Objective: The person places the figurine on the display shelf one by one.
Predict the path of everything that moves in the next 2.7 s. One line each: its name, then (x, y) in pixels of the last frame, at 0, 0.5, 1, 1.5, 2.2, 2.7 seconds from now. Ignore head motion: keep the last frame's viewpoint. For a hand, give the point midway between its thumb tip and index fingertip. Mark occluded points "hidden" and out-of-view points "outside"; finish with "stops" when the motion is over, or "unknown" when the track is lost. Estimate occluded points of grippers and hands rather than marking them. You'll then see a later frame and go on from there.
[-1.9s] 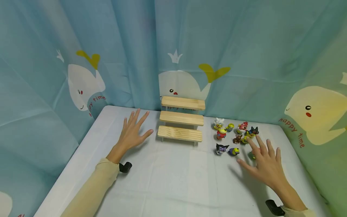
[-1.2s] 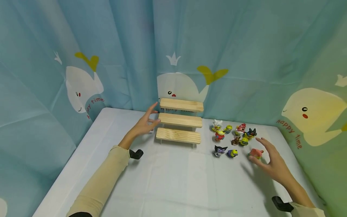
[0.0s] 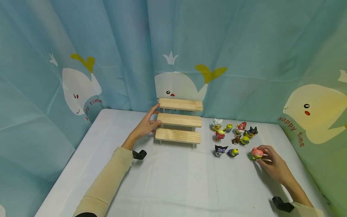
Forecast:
pink and green figurine: (256, 154) (256, 154) (257, 150) (262, 131) (233, 108) (204, 98)
right hand: (264, 154) (264, 154) (264, 149) (269, 134) (241, 109) (212, 97)

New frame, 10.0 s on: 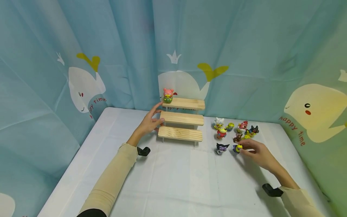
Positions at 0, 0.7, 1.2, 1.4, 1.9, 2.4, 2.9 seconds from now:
yellow and dark blue minion figurine: (237, 148) (242, 132) (241, 124) (238, 122) (223, 109) (205, 101) (190, 99)
right hand: (246, 147) (252, 131) (250, 123) (247, 120) (232, 107) (214, 98) (198, 95)

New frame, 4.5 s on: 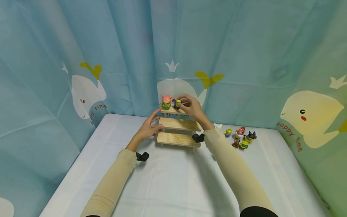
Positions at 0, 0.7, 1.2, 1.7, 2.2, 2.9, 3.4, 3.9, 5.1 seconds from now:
right hand: (184, 102) (182, 101) (184, 101) (195, 103) (210, 114) (234, 133) (235, 140) (231, 146) (225, 153)

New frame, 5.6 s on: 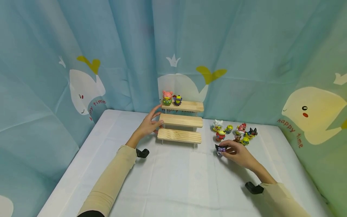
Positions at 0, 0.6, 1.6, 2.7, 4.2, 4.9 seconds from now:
black and purple Kuromi figurine: (221, 151) (228, 141) (226, 125) (201, 104) (189, 99) (189, 99)
right hand: (226, 150) (235, 142) (232, 125) (207, 103) (195, 98) (198, 97)

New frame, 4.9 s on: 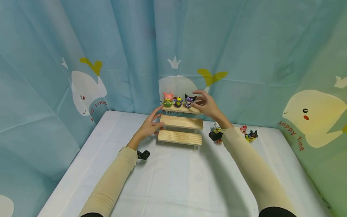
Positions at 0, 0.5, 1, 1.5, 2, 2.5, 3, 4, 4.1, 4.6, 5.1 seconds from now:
yellow minion figurine with goggles: hidden hidden (245, 143) (245, 143) (245, 143) (245, 143) (245, 143) (246, 143) (247, 143) (250, 138) (248, 129)
right hand: (198, 99) (213, 106) (234, 119) (251, 130) (259, 139) (256, 143) (253, 142) (253, 142) (254, 142) (257, 137) (256, 128)

